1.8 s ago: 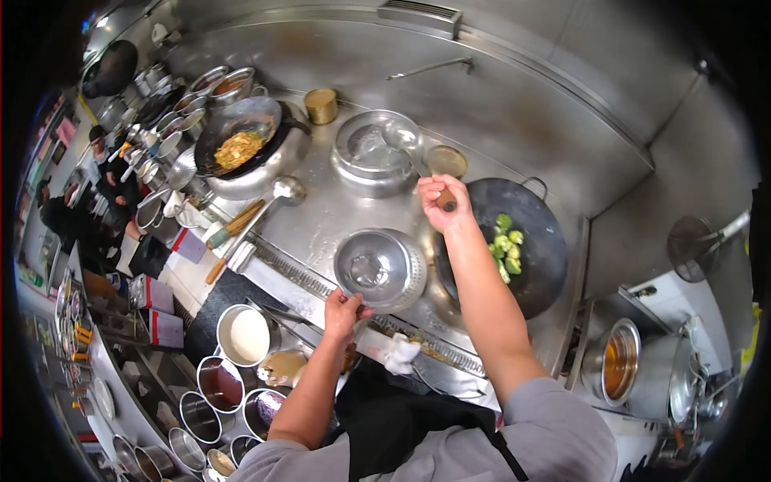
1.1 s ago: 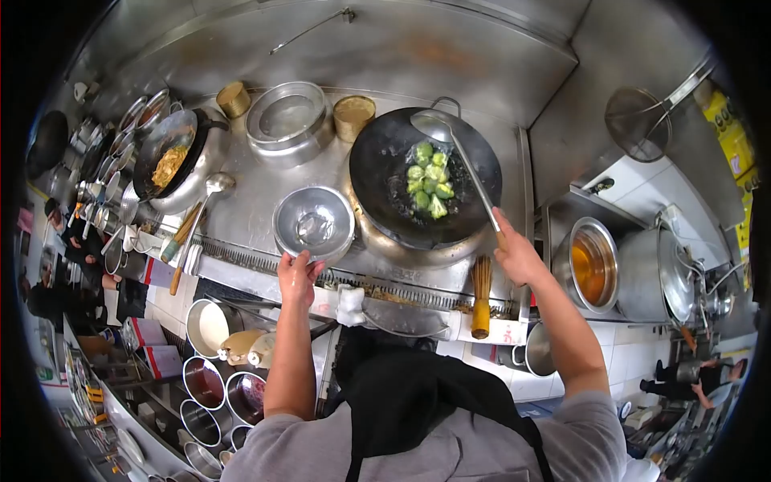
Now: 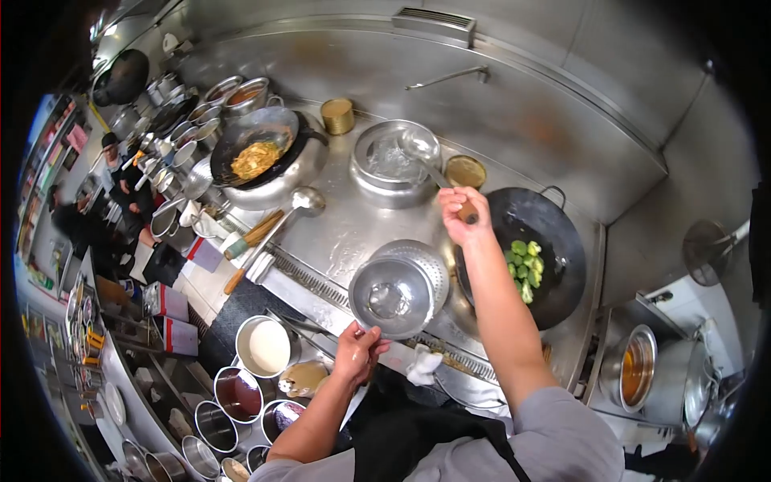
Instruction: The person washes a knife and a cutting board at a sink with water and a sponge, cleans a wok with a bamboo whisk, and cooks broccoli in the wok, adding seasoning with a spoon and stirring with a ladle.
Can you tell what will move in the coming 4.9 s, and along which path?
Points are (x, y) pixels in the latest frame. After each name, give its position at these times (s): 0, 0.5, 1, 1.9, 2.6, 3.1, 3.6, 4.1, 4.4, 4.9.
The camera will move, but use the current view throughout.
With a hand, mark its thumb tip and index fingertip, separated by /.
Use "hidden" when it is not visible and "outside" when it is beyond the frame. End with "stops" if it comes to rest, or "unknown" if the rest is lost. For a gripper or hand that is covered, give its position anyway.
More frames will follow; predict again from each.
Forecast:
long steel ladle with wooden handle: (435, 174) (594, 293) (557, 206) (453, 180) (606, 276) (436, 178) (419, 170) (591, 296) (615, 335) (563, 403)
shallow steel bowl: (390, 298) (420, 286) (389, 292) (385, 293) (424, 301) (367, 309) (371, 309) (422, 311) (455, 343) (539, 355)
left hand: (377, 329)/(377, 325) (405, 316)/(403, 312) (374, 322)/(373, 323) (367, 325)/(368, 322) (405, 328)/(404, 325) (351, 345)/(351, 340) (353, 343)/(355, 341) (402, 343)/(404, 336) (434, 374)/(433, 368) (504, 358)/(509, 350)
right hand: (459, 189)/(454, 190) (595, 318)/(591, 298) (547, 283)/(558, 242) (472, 195)/(467, 198) (589, 335)/(598, 298) (431, 227)/(436, 196) (433, 179)/(428, 179) (584, 306)/(582, 285) (581, 389)/(601, 361) (512, 454)/(531, 434)

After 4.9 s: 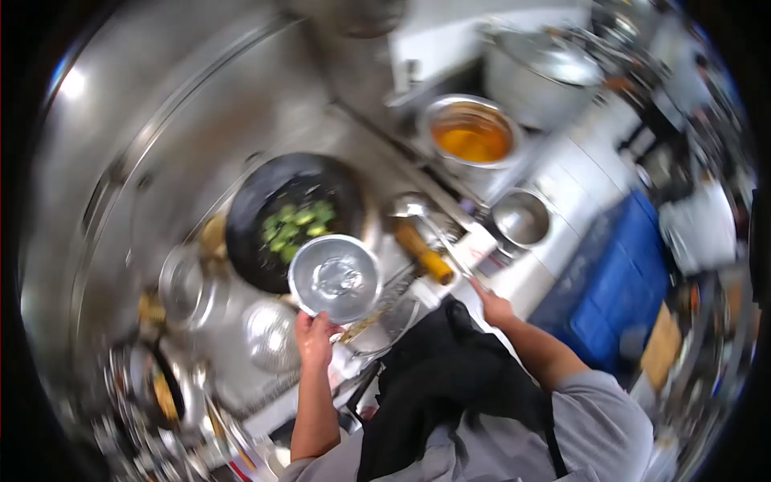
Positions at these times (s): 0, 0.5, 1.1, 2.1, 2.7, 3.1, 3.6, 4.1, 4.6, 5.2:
long steel ladle with wooden handle: (443, 245) (514, 290) hidden hidden hidden hidden hidden hidden hidden hidden
shallow steel bowl: (335, 278) (492, 239) (655, 267) (660, 360) (652, 404) outside outside outside hidden hidden
striped wooden cutting board: hidden (592, 476) (592, 476) (594, 475) outside outside outside (660, 389) (672, 279) (659, 216)
left hand: (324, 313)/(321, 303) (480, 257)/(478, 248) (641, 255)/(641, 252) (662, 344)/(662, 347) (660, 388)/(658, 390) outside/(616, 481) (636, 409)/(632, 410) (648, 251)/(647, 253) (595, 198)/(596, 201) (598, 159)/(597, 161)
right hand: (488, 307)/(475, 280) (545, 343)/(546, 331) (575, 475)/(571, 470) outside outside outside outside (650, 430)/(655, 425) (682, 306)/(683, 303) (678, 232)/(677, 229)

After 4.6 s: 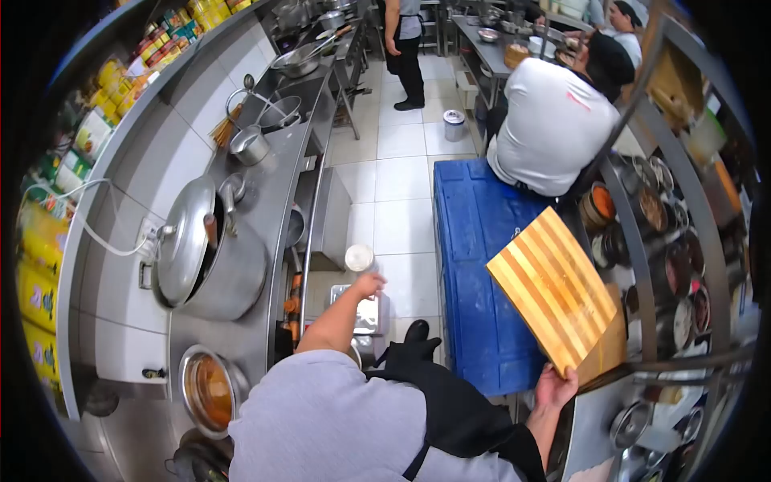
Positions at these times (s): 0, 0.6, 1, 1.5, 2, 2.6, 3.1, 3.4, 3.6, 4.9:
striped wooden cutting board: (552, 290) (479, 203) (393, 127) (291, 105) (260, 88) (270, 75) (277, 95) (285, 105) (292, 113) (296, 134)
two-handled steel stockpot: (279, 114) (279, 114) (279, 114) (279, 114) (287, 133) (300, 105) (290, 88) stops
curved chrome faucet spout: (245, 94) (245, 94) (245, 94) (245, 94) (245, 94) (245, 94) (233, 91) (235, 102) (235, 102) (228, 95)
blue and green sponge: hidden hidden (248, 138) (248, 138) (248, 138) (248, 138) (248, 138) (248, 138) (248, 138) (234, 131)
left hand: (379, 284)/(386, 283) (351, 232)/(356, 231) (326, 119)/(347, 125) (272, 127)/(276, 128) (261, 114)/(259, 126) (273, 90)/(271, 102) (276, 105)/(276, 110) (281, 110)/(281, 114) (286, 117)/(289, 123) (296, 124)/(294, 136)
right hand: (568, 368)/(574, 352) (515, 247)/(512, 239) (425, 127)/(422, 125) (326, 84)/(319, 91) (306, 127)/(303, 125) (315, 90)/(309, 91) (252, 75)/(244, 73) (253, 89)/(249, 90) (253, 92)/(251, 92) (240, 121)/(225, 122)

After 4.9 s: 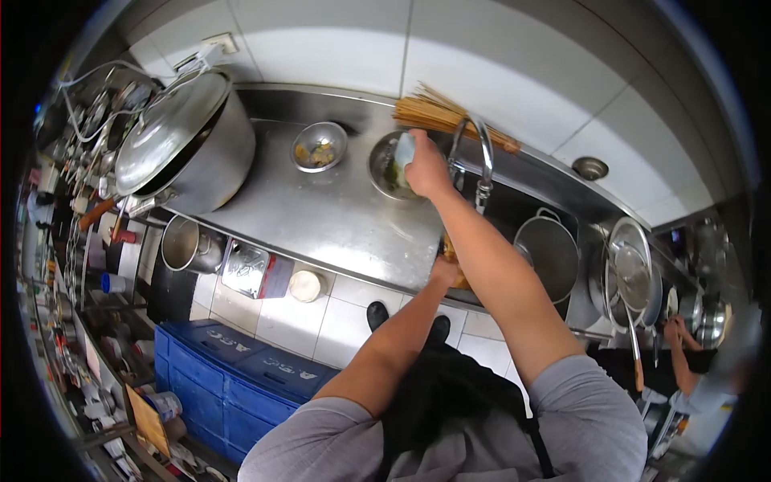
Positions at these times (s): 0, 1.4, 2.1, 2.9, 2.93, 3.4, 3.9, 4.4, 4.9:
striped wooden cutting board: (451, 254) (457, 239) (455, 237) (458, 235) (457, 234) (459, 232) (464, 265) (470, 269) (482, 246)
blue and green sponge: (405, 151) (472, 262) (478, 227) (475, 252) (475, 253) (472, 270) (415, 188) (403, 172) (403, 172)
left hand: (462, 259)/(449, 251) (448, 245)/(449, 248) (448, 244)/(451, 248) (453, 247)/(455, 252) (453, 246)/(455, 251) (455, 242)/(450, 245) (455, 243)/(456, 244) (474, 234)/(472, 228) (472, 244)/(472, 236)
right hand: (413, 165)/(414, 131) (471, 265)/(474, 251) (474, 233)/(477, 223) (474, 248)/(477, 240) (471, 241)/(474, 233) (476, 277)/(473, 266) (423, 184)/(428, 164) (473, 220)/(471, 215) (468, 232)/(458, 227)

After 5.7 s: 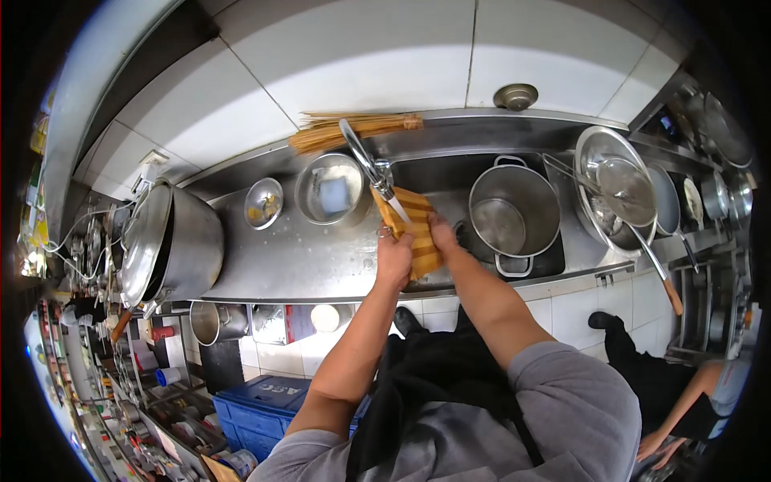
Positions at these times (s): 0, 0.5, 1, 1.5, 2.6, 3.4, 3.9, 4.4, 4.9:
striped wooden cutting board: (411, 231) (430, 234) (426, 245) (426, 231) (426, 233) (354, 242) (242, 318) (224, 382) (266, 423)
two-handled steel stockpot: (513, 213) (513, 213) (513, 213) (513, 213) (513, 213) (513, 213) (513, 213) (512, 212) (447, 215)
curved chrome faucet spout: (358, 148) (358, 148) (359, 144) (375, 124) (371, 130) stops
left hand: (410, 233)/(405, 217) (431, 220)/(439, 221) (379, 188)/(375, 174) (403, 169)/(408, 162) (435, 188)/(420, 184) (309, 242)/(309, 224) (180, 338)/(174, 319) (184, 409)/(177, 397) (246, 439)/(235, 435)
right hand: (424, 220)/(430, 215) (428, 222)/(422, 224) (436, 238)/(433, 217) (436, 210)/(431, 193) (417, 221)/(421, 205) (442, 216)/(445, 208) (502, 278)/(505, 274) (531, 246)/(530, 244) (470, 249)/(474, 252)

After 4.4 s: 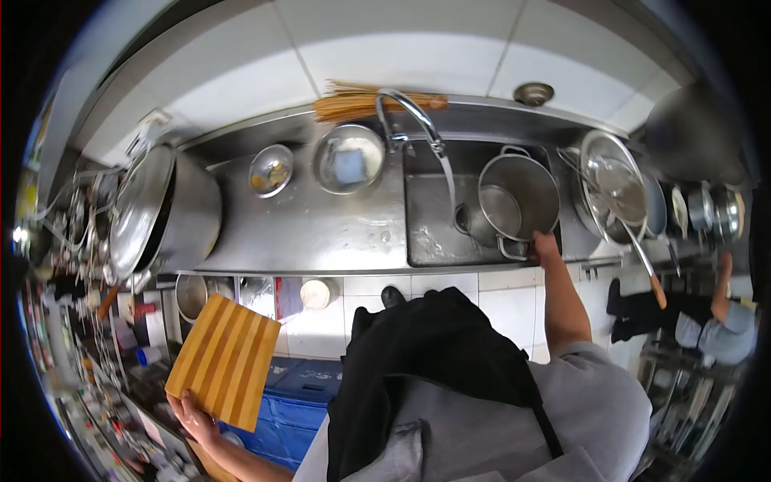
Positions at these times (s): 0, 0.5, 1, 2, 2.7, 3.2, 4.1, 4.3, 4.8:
striped wooden cutting board: (225, 360) (267, 404) (244, 413) (153, 396) (142, 428) (145, 426) hidden hidden hidden
two-handled steel stockpot: (518, 199) (458, 196) (458, 196) hidden hidden hidden hidden hidden hidden
white towel with red print: hidden hidden hidden (139, 284) (139, 284) (139, 284) (123, 301) (120, 303) (111, 295)
left hand: (183, 392)/(173, 379) (246, 422)/(234, 418) (232, 424)/(225, 428) (153, 412)/(153, 417) (151, 445)/(155, 449) (143, 439)/(145, 441) (120, 304)/(122, 300) (109, 293)/(113, 294) (102, 287)/(104, 284)
right hand: (533, 232)/(531, 230) (478, 230)/(479, 233) (440, 271)/(434, 266) (187, 298)/(187, 295) (121, 301)/(123, 297) (113, 298)/(116, 298) (113, 313)/(117, 311) (115, 291)/(118, 291) (118, 306)/(121, 305)

